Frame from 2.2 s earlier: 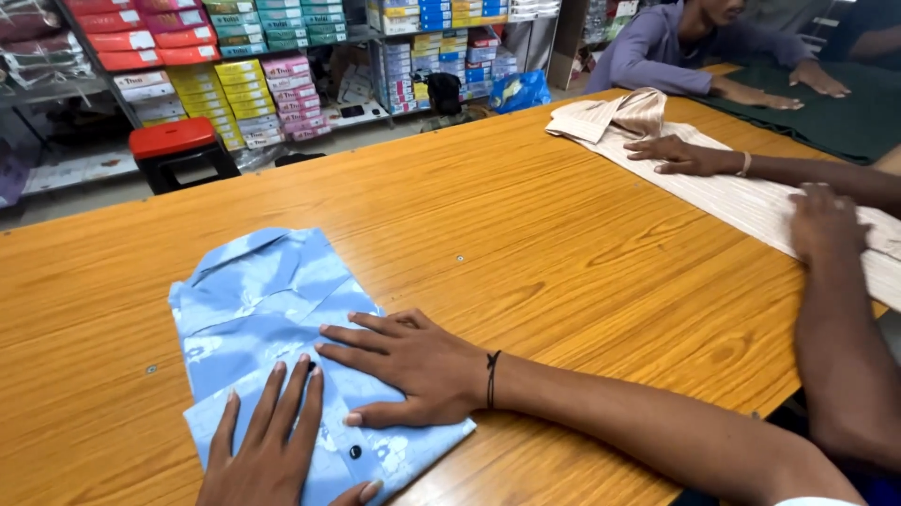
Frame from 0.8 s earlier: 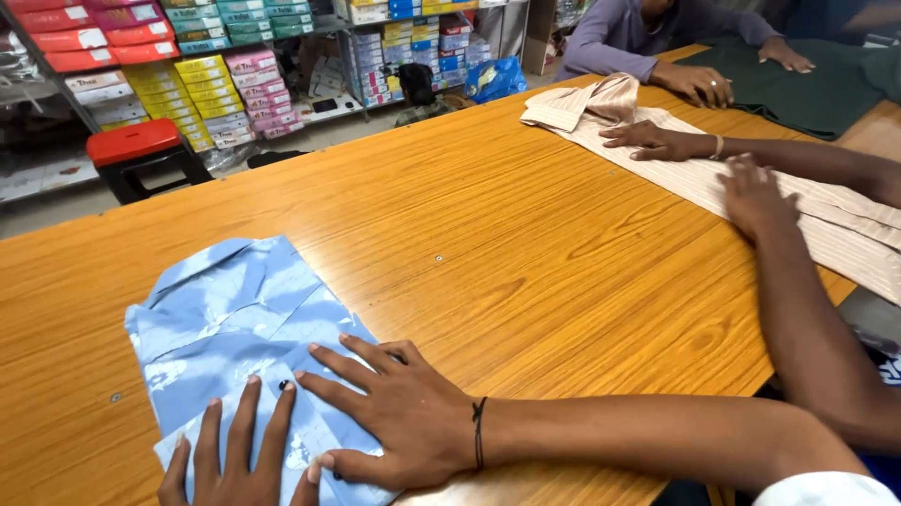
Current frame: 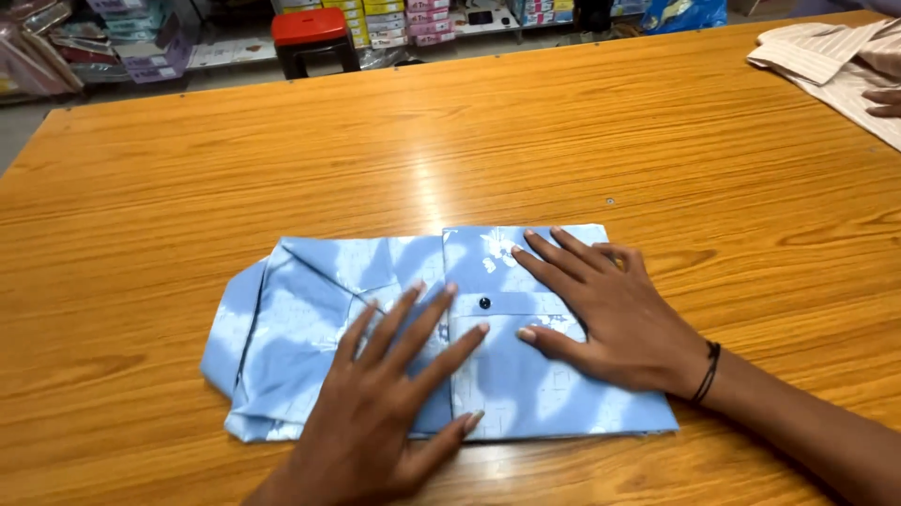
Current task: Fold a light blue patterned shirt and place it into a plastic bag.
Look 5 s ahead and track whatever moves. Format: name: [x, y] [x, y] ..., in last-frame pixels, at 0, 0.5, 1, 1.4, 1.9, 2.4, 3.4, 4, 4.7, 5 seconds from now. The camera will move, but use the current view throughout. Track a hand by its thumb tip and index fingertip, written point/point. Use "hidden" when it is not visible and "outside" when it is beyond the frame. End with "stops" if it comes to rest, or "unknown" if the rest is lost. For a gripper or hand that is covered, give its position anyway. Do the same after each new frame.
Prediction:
light blue patterned shirt: [436, 335] [480, 302] [490, 287] [487, 289] [474, 263] [448, 271] [465, 260] [492, 320] [492, 320] [468, 311]
left hand: [475, 422]/[484, 340] [410, 345]/[399, 265] [420, 394]/[434, 311] [446, 469]/[473, 370] [400, 366]/[392, 348] [311, 269]/[307, 267] [394, 194]/[382, 202] [397, 321]/[374, 342] [500, 309]/[487, 237] [439, 303]/[420, 233]
right hand: [527, 332]/[520, 247] [562, 277]/[583, 280] [555, 297]/[525, 249] [566, 304]/[536, 268] [597, 320]/[532, 262] [551, 338]/[522, 304] [539, 294]/[564, 249] [524, 307]/[516, 241] [516, 327]/[510, 250] [532, 305]/[529, 259]

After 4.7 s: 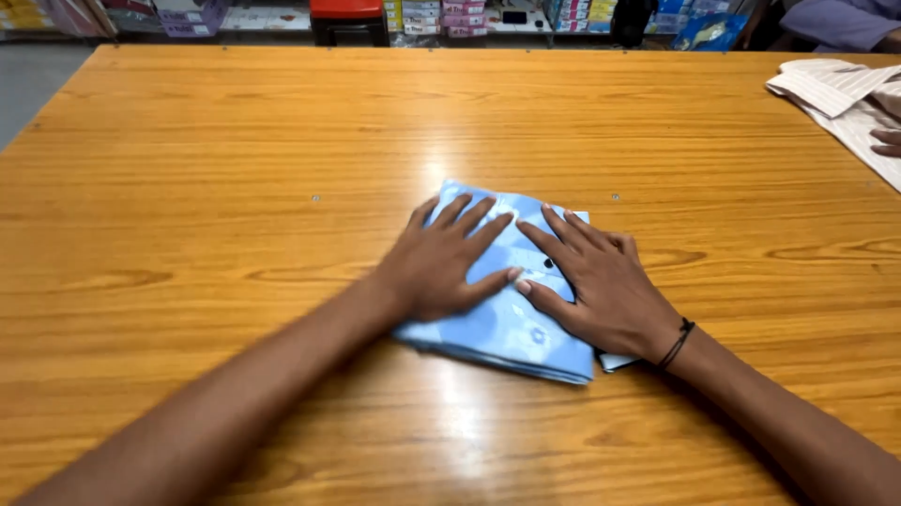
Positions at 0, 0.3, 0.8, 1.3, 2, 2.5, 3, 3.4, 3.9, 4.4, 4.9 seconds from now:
light blue patterned shirt: [501, 284] [481, 271] [480, 273] [485, 276] [483, 282] [483, 283] [485, 286] [492, 290] [492, 288] [506, 302] [503, 298]
left hand: [509, 275]/[504, 209] [455, 259]/[444, 196] [472, 319]/[476, 248] [467, 366]/[495, 301] [468, 380]/[510, 331] [485, 440]/[523, 344] [489, 436]/[529, 344] [460, 346]/[472, 263] [455, 336]/[463, 261] [466, 339]/[475, 267] [467, 348]/[475, 259]
right hand: [524, 290]/[525, 221] [541, 269]/[543, 231] [511, 305]/[493, 238] [528, 311]/[503, 239] [530, 320]/[497, 253] [555, 285]/[528, 216] [529, 291]/[491, 241] [536, 300]/[496, 247] [526, 309]/[491, 245] [532, 303]/[504, 234] [521, 322]/[492, 253]

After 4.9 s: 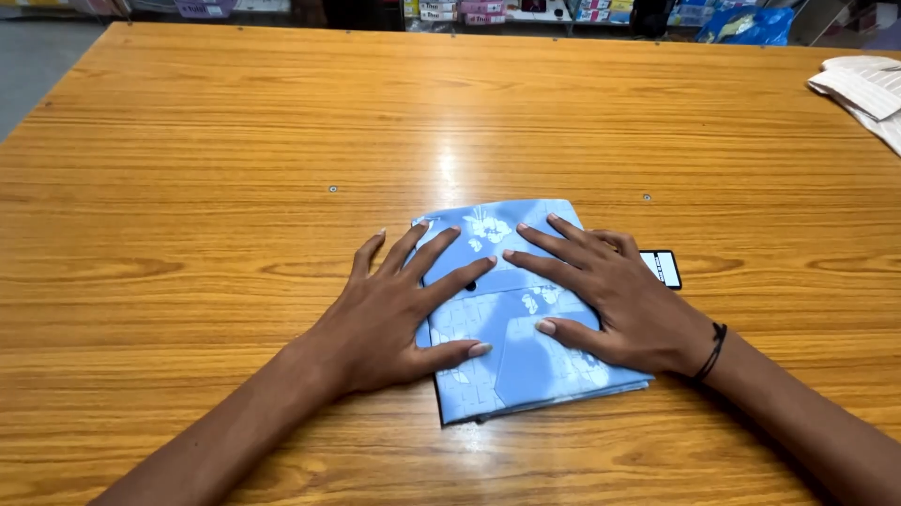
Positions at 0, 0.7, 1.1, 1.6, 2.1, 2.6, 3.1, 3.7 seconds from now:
light blue patterned shirt: [521, 304] [495, 323] [503, 269] [510, 266] [516, 283] [515, 284] [512, 269] [517, 259]
left hand: [483, 355]/[492, 262] [502, 398]/[518, 303] [441, 304]/[441, 225] [500, 396]/[530, 312] [478, 353]/[487, 255] [471, 374]/[490, 268] [474, 363]/[506, 285] [485, 354]/[514, 274]
right hand: [540, 329]/[510, 256] [536, 312]/[511, 239] [559, 274]/[551, 219] [542, 302]/[519, 234] [551, 304]/[532, 224] [547, 309]/[530, 227] [752, 393]/[737, 309] [569, 433]/[564, 394]

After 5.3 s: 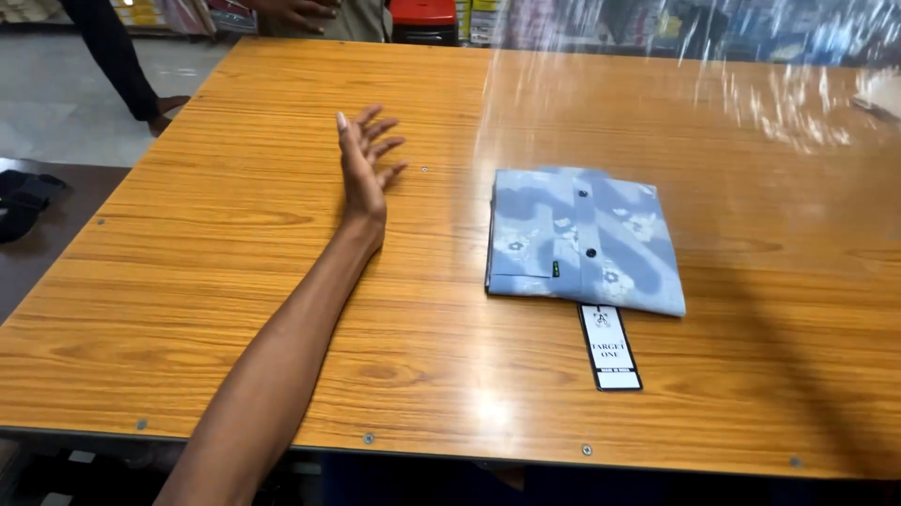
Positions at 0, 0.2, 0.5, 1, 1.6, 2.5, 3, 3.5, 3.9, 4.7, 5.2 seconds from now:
light blue patterned shirt: [583, 239] [583, 239] [583, 239] [602, 232] [691, 192] [689, 200] [683, 203] [683, 200] [681, 198] [674, 222] [680, 253]
clear plastic bag: hidden [673, 74] [574, 104] [479, 139] [387, 151] [384, 205] [382, 234] [404, 249] [414, 236] [403, 239] [403, 239]
left hand: [344, 121]/[381, 110] [328, 119]/[319, 87] [335, 118]/[285, 74] [458, 183]/[439, 181] [451, 200]/[446, 185] unknown

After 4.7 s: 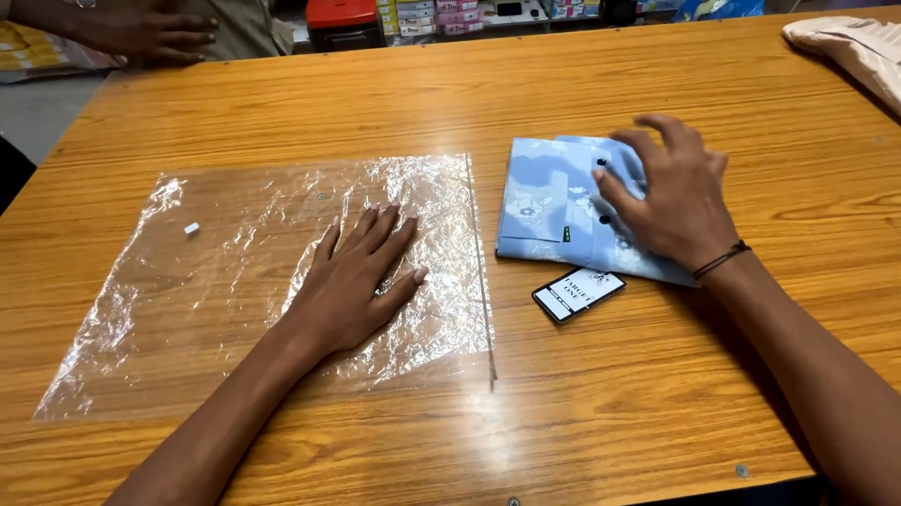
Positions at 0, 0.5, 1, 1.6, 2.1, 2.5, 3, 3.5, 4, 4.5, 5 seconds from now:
light blue patterned shirt: [597, 207] [611, 237] [599, 269] [600, 212] [573, 194] [541, 210] [498, 243] [469, 266] [508, 213] [498, 219] [500, 219]
clear plastic bag: [289, 281] [289, 281] [280, 287] [283, 278] [285, 277] [289, 281] [329, 281] [340, 279] [394, 216] [442, 233] [437, 228]
left hand: [420, 276]/[410, 221] [423, 276]/[418, 224] [419, 275]/[414, 226] [416, 272]/[418, 226] [409, 260]/[417, 217] [408, 252]/[420, 209] [438, 268]/[451, 213] [439, 287]/[464, 233] [336, 215]/[300, 182] [377, 237]/[358, 195] [452, 343]/[462, 237]
right hand: [604, 173]/[626, 151] [607, 184]/[644, 164] [619, 217]/[648, 217] [626, 194]/[634, 173] [606, 181]/[623, 143] [576, 192]/[594, 149] [532, 228]/[540, 197] [515, 279]/[521, 210] [540, 226]/[568, 191] [542, 227]/[554, 204] [539, 231]/[531, 221]

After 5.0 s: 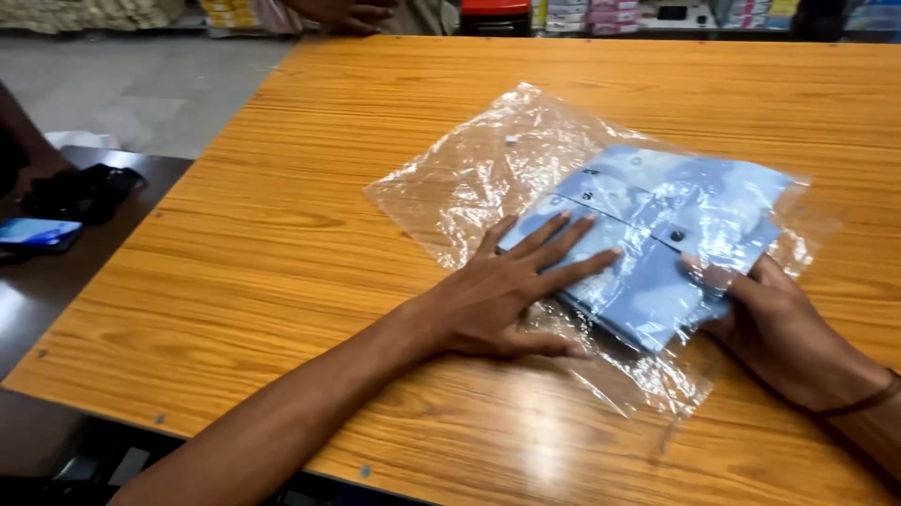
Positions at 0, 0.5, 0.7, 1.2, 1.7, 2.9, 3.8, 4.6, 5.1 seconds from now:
light blue patterned shirt: [650, 242] [632, 243] [620, 234] [633, 257] [629, 235] [576, 259] [576, 244] [569, 212] [574, 157]
clear plastic bag: [591, 239] [591, 216] [604, 226] [633, 269] [659, 271] [689, 305] [684, 265] [669, 250] [627, 240]
left hand: [577, 359]/[609, 253] [601, 360]/[651, 304] [623, 378]/[683, 333] [565, 253]/[572, 189] [503, 221]/[497, 174] [527, 225]/[532, 167] [538, 232]/[539, 162] [518, 235]/[531, 135] [510, 209]/[508, 146]
right hand: [698, 264]/[685, 251] [707, 266]/[690, 264] [688, 278]/[674, 258] [733, 257]/[709, 248] [761, 240]/[717, 259] [687, 320]/[689, 258] [696, 285]/[713, 224] [681, 289]/[701, 202] [636, 363]/[619, 331]

